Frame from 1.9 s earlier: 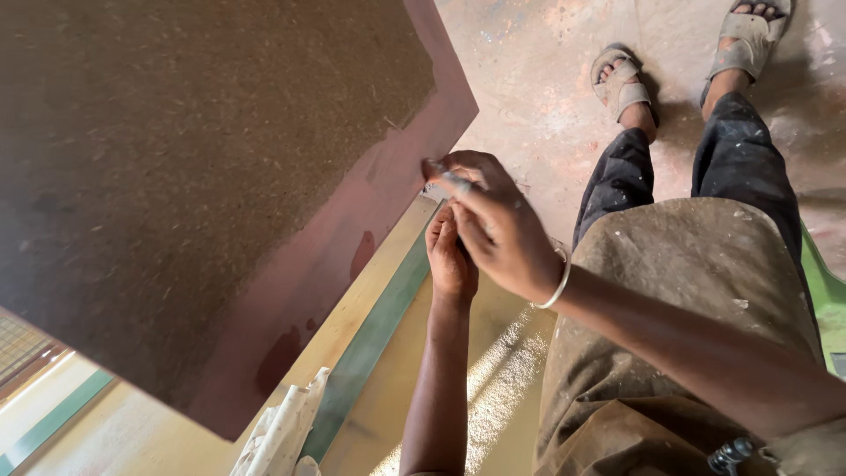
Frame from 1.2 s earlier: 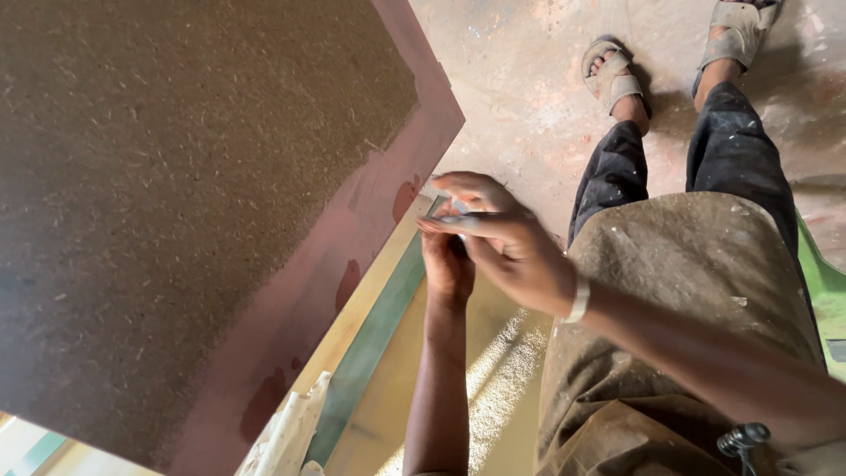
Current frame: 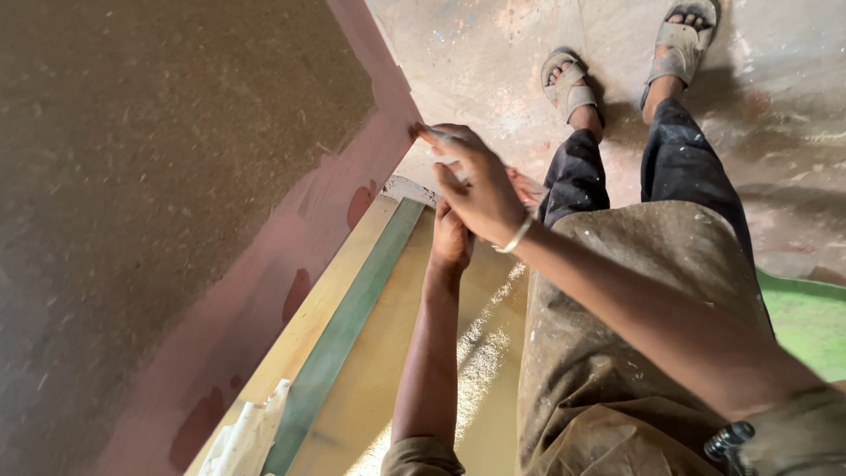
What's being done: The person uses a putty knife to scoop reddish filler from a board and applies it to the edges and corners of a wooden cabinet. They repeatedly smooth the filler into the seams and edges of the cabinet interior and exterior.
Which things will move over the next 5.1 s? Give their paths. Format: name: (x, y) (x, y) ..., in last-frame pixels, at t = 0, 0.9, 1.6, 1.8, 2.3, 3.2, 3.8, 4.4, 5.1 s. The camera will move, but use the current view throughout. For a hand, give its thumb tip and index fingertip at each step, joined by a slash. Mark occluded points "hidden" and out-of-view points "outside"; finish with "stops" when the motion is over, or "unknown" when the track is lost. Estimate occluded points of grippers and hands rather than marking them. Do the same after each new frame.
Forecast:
flat metal putty blade smeared with reddish filler: (509, 192) (567, 284) (833, 461) (764, 228) hidden hidden hidden hidden hidden
left hand: (473, 195)/(485, 182) (524, 260)/(550, 227) (709, 397)/outside unknown
right hand: (438, 168)/(418, 134) (671, 268)/(614, 255) unknown

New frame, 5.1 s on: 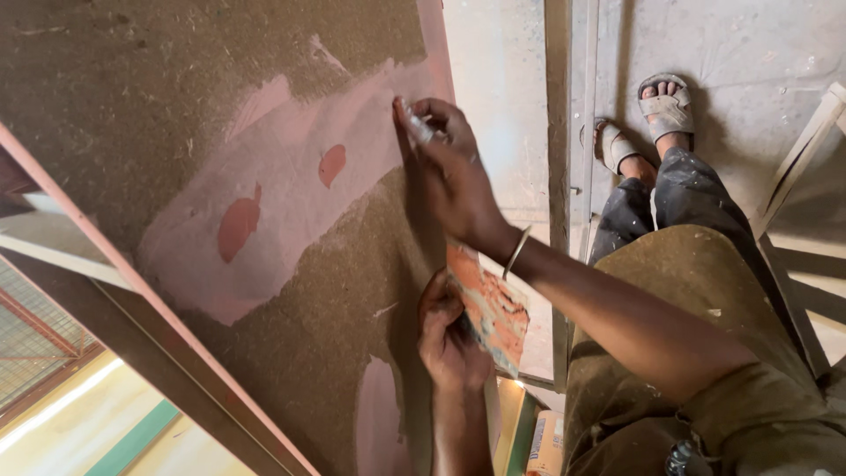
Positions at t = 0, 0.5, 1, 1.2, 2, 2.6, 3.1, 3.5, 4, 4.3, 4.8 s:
flat metal putty blade smeared with reddish filler: (489, 309) (509, 298) (517, 275) (521, 269) hidden hidden hidden hidden hidden hidden hidden
left hand: (449, 309)/(456, 268) (463, 297)/(470, 257) (468, 274)/(472, 238) (470, 269)/(474, 231) unknown
right hand: (425, 156)/(398, 114) (441, 151)/(412, 119) (455, 136)/(435, 102) (460, 136)/(446, 87) unknown

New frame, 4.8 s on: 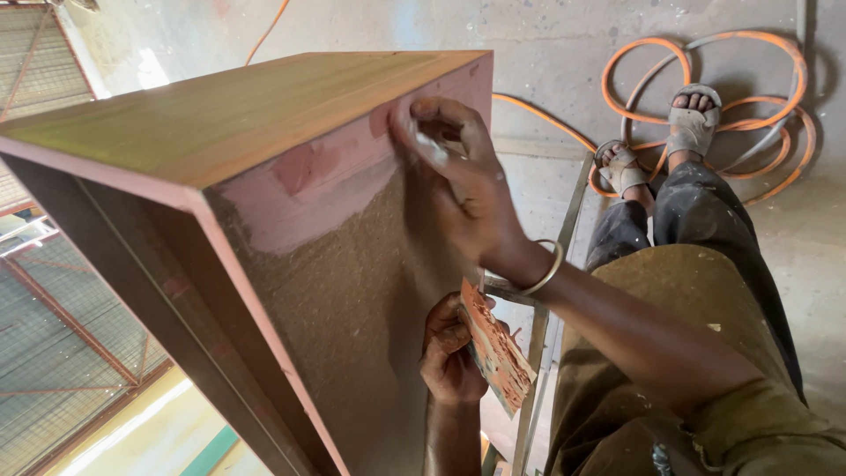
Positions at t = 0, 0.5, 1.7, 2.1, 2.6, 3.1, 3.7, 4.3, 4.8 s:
flat metal putty blade smeared with reddish filler: (497, 348) (500, 325) (612, 273) (683, 33) hidden hidden outside outside outside
left hand: (455, 333)/(467, 297) (467, 314)/(477, 276) (548, 246)/(573, 204) (543, 45)/outside outside unknown
right hand: (443, 164)/(408, 118) (465, 152)/(435, 118) (698, 199)/(587, 177) outside unknown

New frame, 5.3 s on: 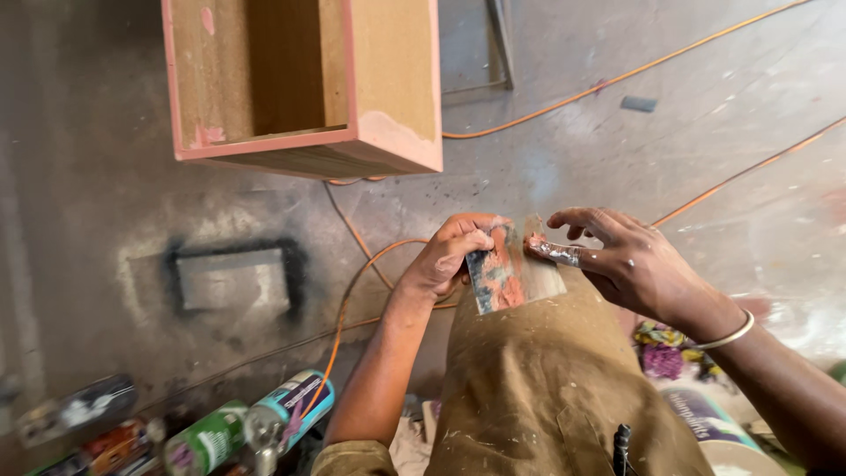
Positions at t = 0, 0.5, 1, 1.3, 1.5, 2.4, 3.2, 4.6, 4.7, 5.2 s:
flat metal putty blade smeared with reddish filler: (514, 268) (448, 252) (464, 269) (468, 261) (453, 257) (415, 220) (403, 231) (518, 60) (545, 13) outside
left hand: (483, 240)/(508, 234) (412, 235)/(440, 221) (426, 251)/(446, 236) (430, 242)/(452, 231) (422, 239)/(438, 236) (396, 205)/(406, 204) (382, 213)/(394, 206) (495, 39)/(522, 35) outside outside
right hand: (585, 264)/(550, 252) (408, 167)/(397, 135) (394, 185)/(383, 136) (412, 184)/(398, 147) (415, 181)/(409, 142) (462, 190)/(444, 175) (436, 187)/(428, 158) (604, 7)/outside outside outside

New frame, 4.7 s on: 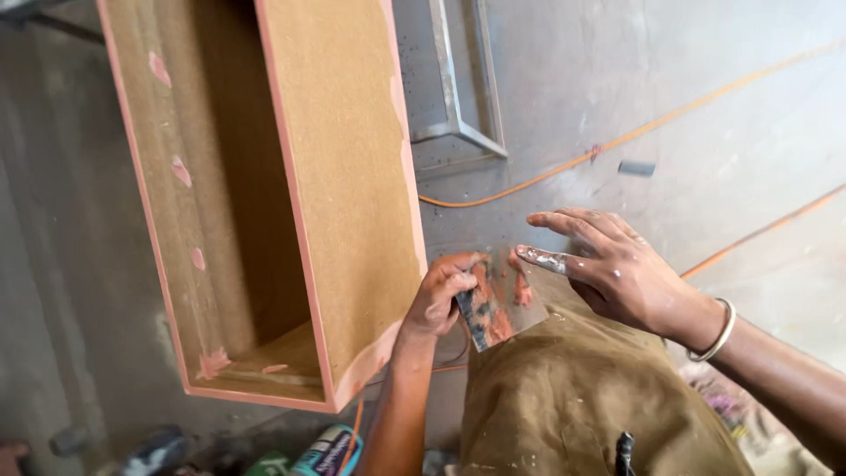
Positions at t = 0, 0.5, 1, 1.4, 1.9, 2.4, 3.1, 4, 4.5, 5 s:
flat metal putty blade smeared with reddish filler: (501, 299) (475, 101) outside outside outside outside outside outside outside outside
left hand: (472, 282)/(498, 269) (446, 96)/(468, 84) outside outside outside outside outside outside outside outside
right hand: (575, 285)/(527, 259) (552, 58)/(496, 48) outside outside outside outside outside outside outside outside

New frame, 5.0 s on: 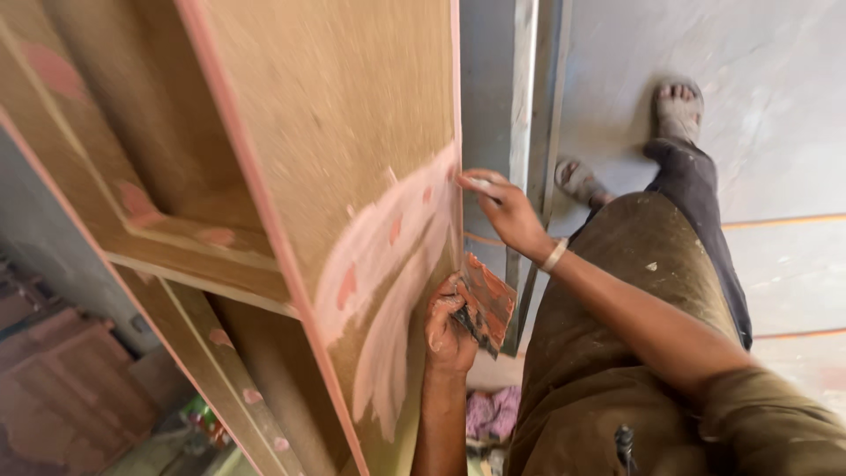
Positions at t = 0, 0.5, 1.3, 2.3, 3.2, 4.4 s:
flat metal putty blade smeared with reddish filler: (485, 303) (700, 83) hidden hidden hidden outside
left hand: (458, 303)/(468, 276) (627, 42)/outside unknown
right hand: (481, 198)/(460, 169) outside unknown

